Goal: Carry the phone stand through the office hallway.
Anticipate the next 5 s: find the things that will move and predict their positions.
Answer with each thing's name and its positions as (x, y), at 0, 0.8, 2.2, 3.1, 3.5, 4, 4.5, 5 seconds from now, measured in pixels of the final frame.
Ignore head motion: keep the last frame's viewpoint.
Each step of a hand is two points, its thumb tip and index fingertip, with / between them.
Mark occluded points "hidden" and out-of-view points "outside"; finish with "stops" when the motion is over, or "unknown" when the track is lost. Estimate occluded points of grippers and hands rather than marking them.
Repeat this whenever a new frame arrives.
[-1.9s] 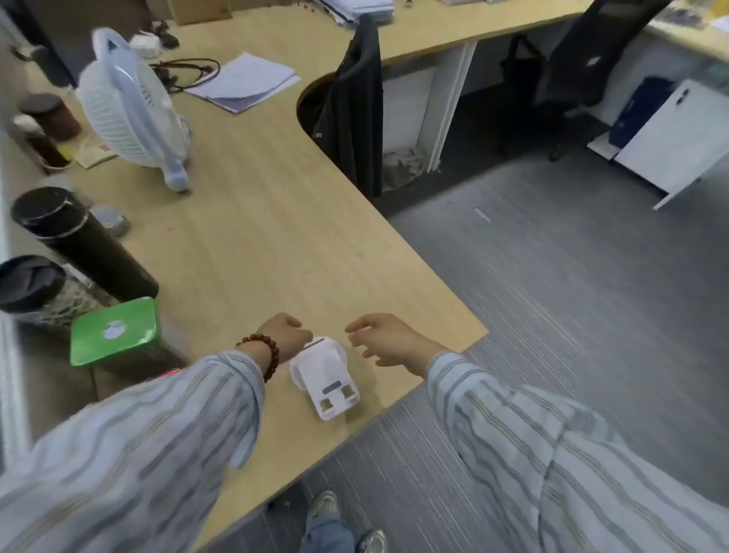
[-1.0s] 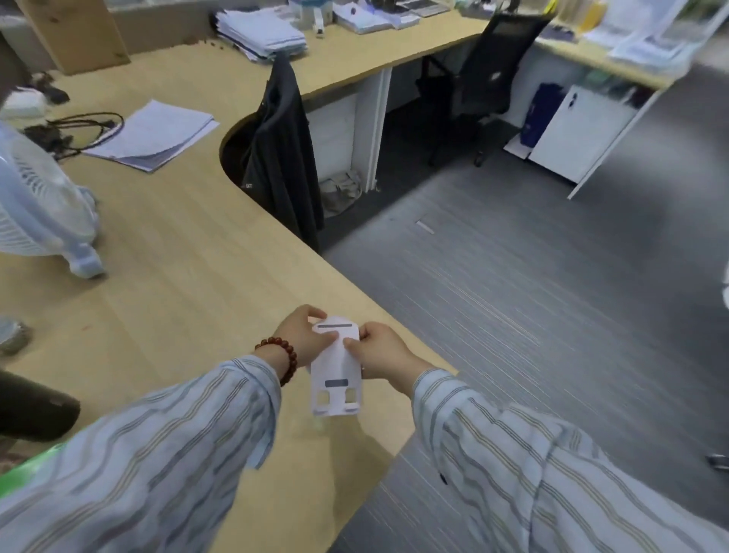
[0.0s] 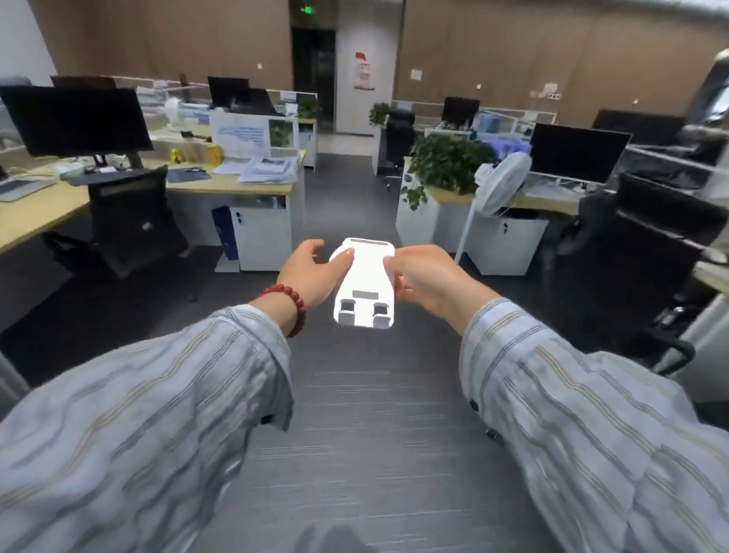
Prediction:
white phone stand: (366, 283) (384, 138) (373, 109) (371, 101) (366, 98) (358, 92) (333, 87) (310, 87)
left hand: (352, 246)/(327, 239) (376, 126)/(382, 129) (369, 106)/(371, 108) (368, 99)/(369, 100) (364, 96)/(365, 98) (355, 92)/(356, 92) (329, 86)/(331, 87) (306, 87)/(307, 87)
right hand: (384, 268)/(373, 265) (390, 127)/(394, 137) (377, 106)/(375, 108) (373, 101)/(372, 101) (368, 96)/(367, 98) (359, 92)/(357, 93) (333, 87)/(332, 88) (309, 87)/(309, 88)

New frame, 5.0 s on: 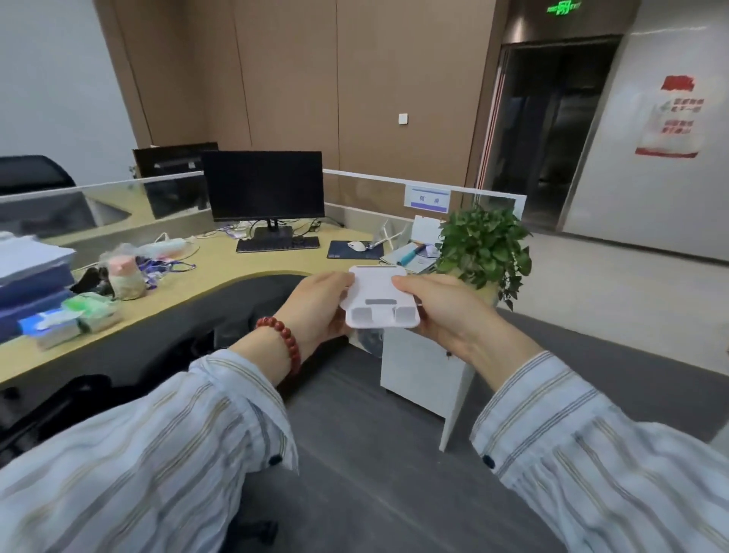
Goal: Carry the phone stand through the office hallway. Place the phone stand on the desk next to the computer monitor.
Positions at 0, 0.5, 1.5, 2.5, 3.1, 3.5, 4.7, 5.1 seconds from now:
white phone stand: (380, 296) (298, 204) (209, 176) (206, 219) (212, 241) stops
left hand: (352, 275)/(362, 280) (282, 195)/(290, 197) (197, 170)/(203, 174) (197, 216)/(202, 219) (203, 240)/(204, 241) stops
right hand: (391, 281)/(386, 284) (302, 195)/(300, 200) (211, 168)/(212, 172) (207, 216)/(205, 212) (214, 236)/(212, 236) (214, 239)/(213, 238) (210, 236)/(209, 233) (210, 235)/(207, 235)

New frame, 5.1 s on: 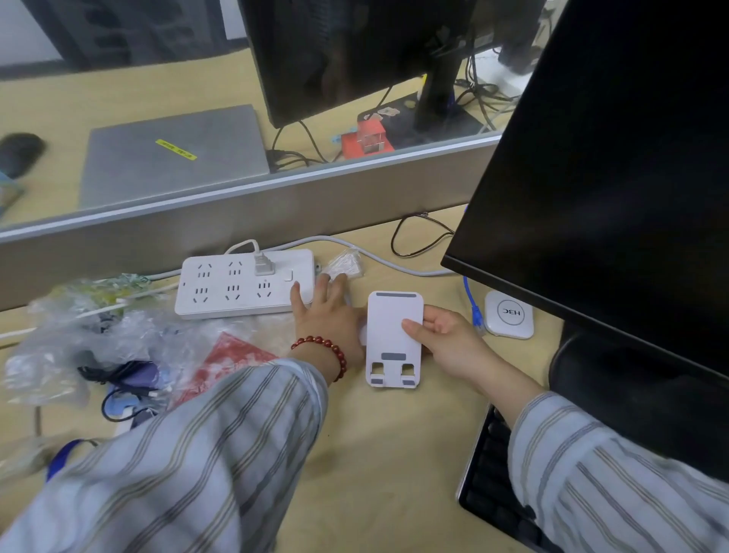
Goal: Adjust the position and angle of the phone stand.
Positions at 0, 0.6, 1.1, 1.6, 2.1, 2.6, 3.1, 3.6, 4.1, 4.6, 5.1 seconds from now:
white phone stand: (394, 339) (400, 302) stops
left hand: (364, 333)/(365, 319) (383, 338)/(365, 306) (387, 342)/(362, 319) (391, 347)/(362, 322) (369, 326)/(354, 320) (362, 325)/(353, 320) (383, 339)/(360, 321) (369, 319)/(371, 328) (366, 318)/(370, 322) (372, 320)/(373, 327) (371, 324)/(374, 327)
right hand: (402, 322)/(391, 312) (408, 279)/(396, 283) (407, 280)/(400, 291) (407, 284)/(394, 303) (407, 290)/(395, 306) (395, 317)/(395, 306) (395, 314)/(388, 311) (392, 315)/(389, 310) (404, 288)/(391, 298) (395, 329)/(393, 304) (398, 327)/(396, 304)

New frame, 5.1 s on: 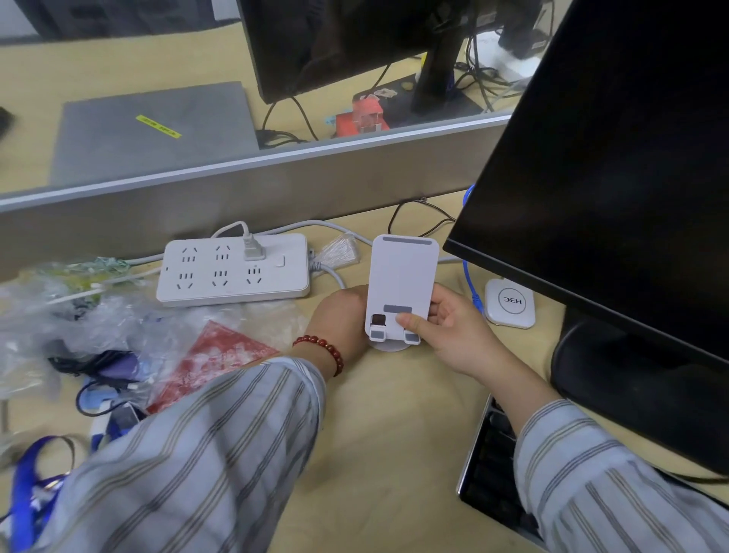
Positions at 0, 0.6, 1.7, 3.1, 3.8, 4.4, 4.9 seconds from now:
left hand: (368, 312)/(371, 315) (385, 317)/(378, 314) (369, 313)/(367, 315) (382, 317)/(378, 315) (369, 316)/(370, 321) (391, 346)/(383, 273) (389, 335)/(380, 284)
right hand: (397, 314)/(396, 290) (399, 298)/(387, 289) (398, 321)/(388, 310) (400, 303)/(391, 296) (397, 320)/(394, 300) (386, 344)/(402, 283) (400, 318)/(393, 306)

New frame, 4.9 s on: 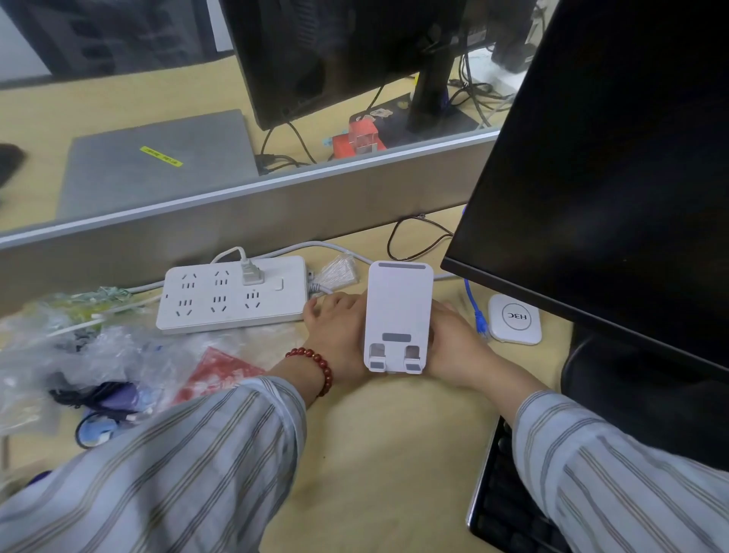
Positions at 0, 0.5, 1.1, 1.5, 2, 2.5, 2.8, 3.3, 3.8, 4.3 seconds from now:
left hand: (391, 356)/(380, 304) (391, 359)/(374, 308) (389, 358)/(377, 310) (386, 353)/(382, 304) (382, 348)/(386, 310) (393, 378)/(384, 292) (374, 344)/(385, 282) (372, 319)/(389, 280) (370, 333)/(380, 290) (347, 321)/(357, 328)
right hand: (400, 339)/(393, 326) (396, 329)/(387, 311) (400, 340)/(391, 298) (397, 352)/(395, 302) (399, 350)/(394, 320) (402, 358)/(400, 319) (400, 355)/(406, 324) (395, 356)/(408, 322) (398, 345)/(403, 310) (395, 355)/(402, 314)

